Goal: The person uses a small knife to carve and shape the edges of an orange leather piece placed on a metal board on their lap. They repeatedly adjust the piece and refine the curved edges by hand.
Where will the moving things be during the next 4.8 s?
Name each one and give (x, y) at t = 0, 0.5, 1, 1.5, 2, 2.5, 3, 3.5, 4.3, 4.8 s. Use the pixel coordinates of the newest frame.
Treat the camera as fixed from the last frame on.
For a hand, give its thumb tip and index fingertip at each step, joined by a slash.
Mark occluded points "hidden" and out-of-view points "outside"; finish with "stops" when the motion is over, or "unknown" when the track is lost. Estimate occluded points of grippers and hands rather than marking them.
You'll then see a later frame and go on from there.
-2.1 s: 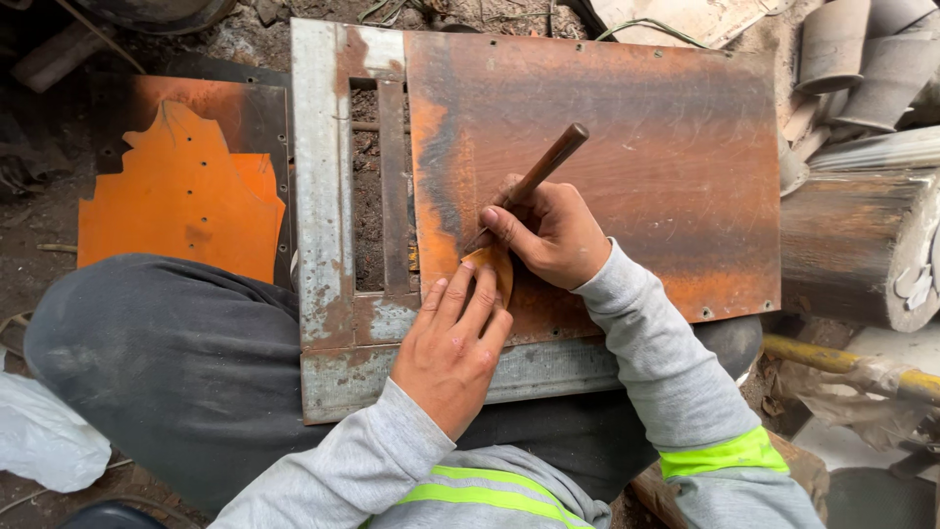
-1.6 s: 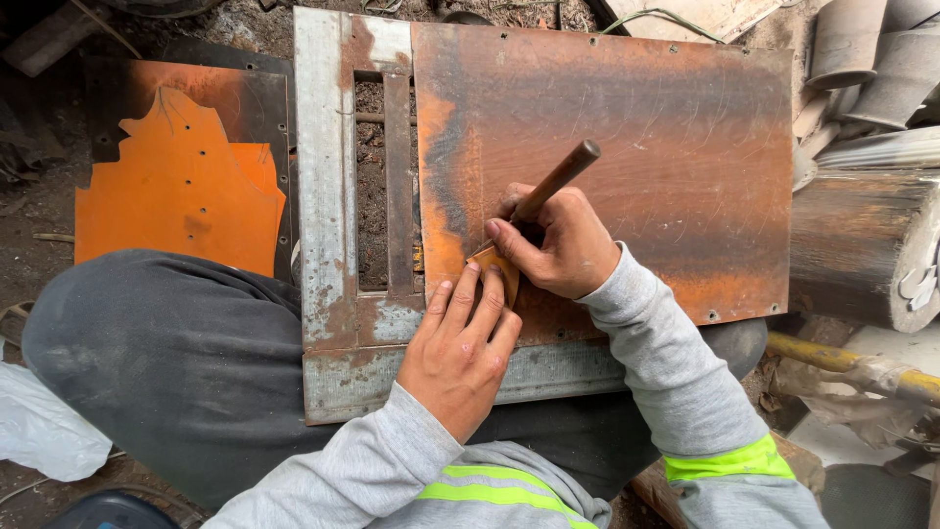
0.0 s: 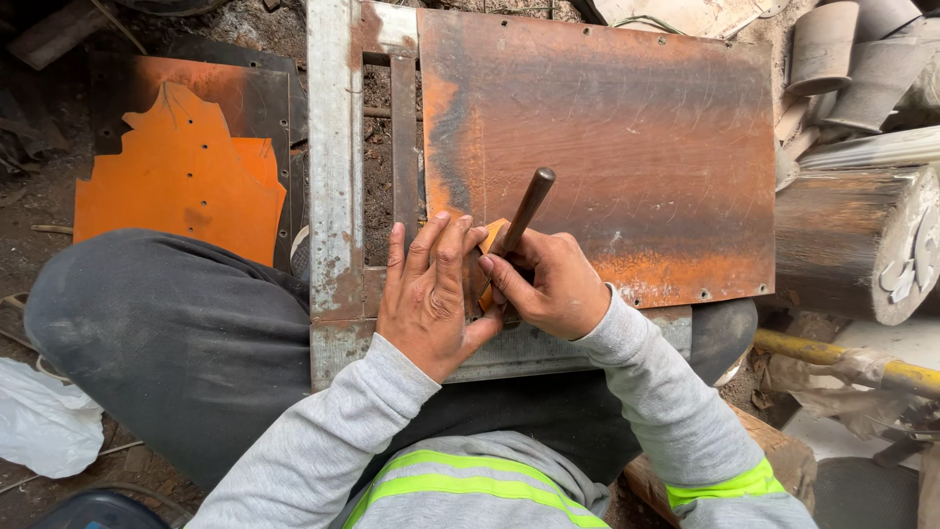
wooden-handled scribing tool: (519, 225) (516, 226) (599, 295) (575, 388) (527, 383) (557, 378) (661, 343) (731, 293) (678, 301) (580, 311)
small curved orange piece: (495, 259) (496, 273) (498, 262) (502, 260) (504, 258) (506, 258) (499, 257) (381, 246) (549, 254) (549, 254)
left hand: (500, 315)/(465, 218) (499, 310)/(466, 222) (497, 310)/(470, 224) (497, 307)/(495, 270) (496, 301)/(494, 277) (494, 301)/(492, 275) (500, 307)/(488, 270) (360, 283)/(349, 254) (532, 192)/(548, 176) (494, 227)/(519, 212)
right hand: (488, 262)/(494, 263) (490, 247)/(494, 244) (529, 271)/(529, 261) (541, 352)/(539, 338) (504, 348)/(506, 335) (529, 349)/(529, 341) (620, 310)/(610, 307) (717, 247)/(696, 258) (652, 264)/(657, 259) (539, 299)/(555, 270)

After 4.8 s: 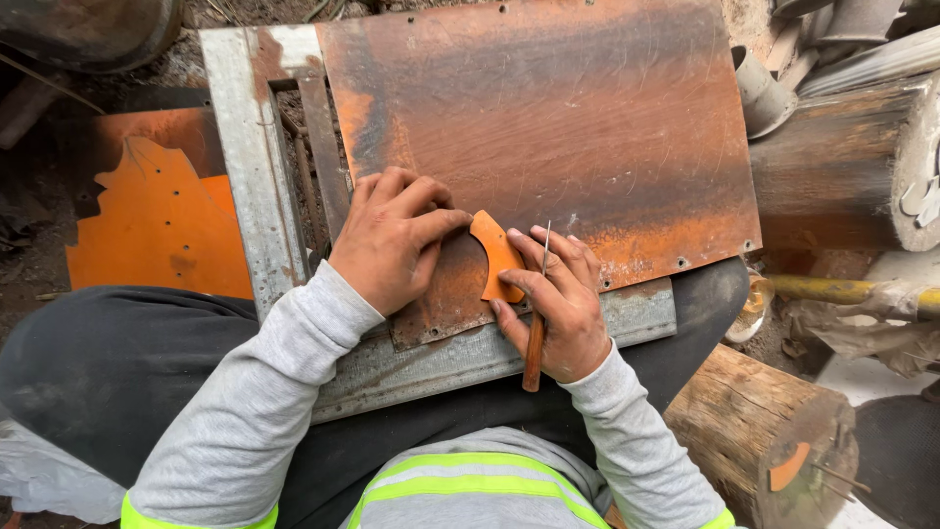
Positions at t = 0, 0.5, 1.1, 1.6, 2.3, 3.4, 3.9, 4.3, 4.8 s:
wooden-handled scribing tool: (539, 312) (533, 317) (529, 315) (530, 317) hidden (641, 254) (574, 246) (568, 244) (566, 315)
left hand: (438, 238)/(461, 218) (444, 240)/(475, 224) (439, 239)/(473, 221) (436, 242)/(469, 224) (435, 243)/(469, 224) (481, 301)/(490, 256) (473, 298)/(490, 258) stops

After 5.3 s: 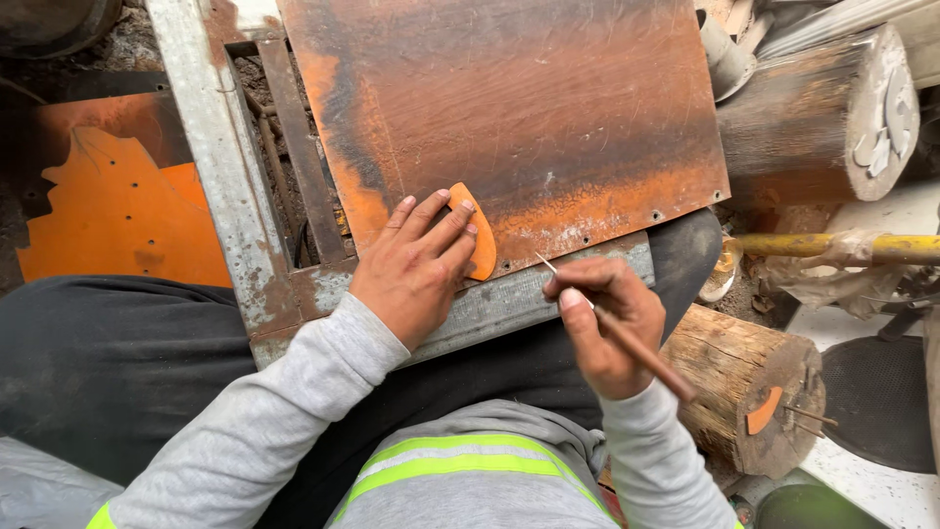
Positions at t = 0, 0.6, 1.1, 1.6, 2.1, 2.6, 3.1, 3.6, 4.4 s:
wooden-handled scribing tool: (613, 326) (530, 312) (555, 318) (549, 129) (486, 121) (503, 124) (524, 124) (533, 177) (491, 199)
small curved orange piece: (477, 232) (481, 225) (482, 231) (465, 207) (459, 202) (463, 202) (466, 203) (468, 224) (461, 220)
left hand: (459, 264)/(469, 229) (453, 259)/(469, 222) (459, 258)/(473, 226) (493, 275)/(478, 222) (498, 276)/(482, 227) (494, 266)/(479, 227) (494, 266)/(481, 223) (471, 265)/(446, 174) (474, 276)/(436, 179)
right hand: (563, 293)/(556, 286) (491, 290)/(480, 281) (520, 296)/(515, 296) (507, 171)/(502, 169) (455, 164)/(457, 164) (466, 155)/(471, 154) (491, 146)/(494, 151) (488, 207)/(488, 210) (463, 237)/(464, 231)

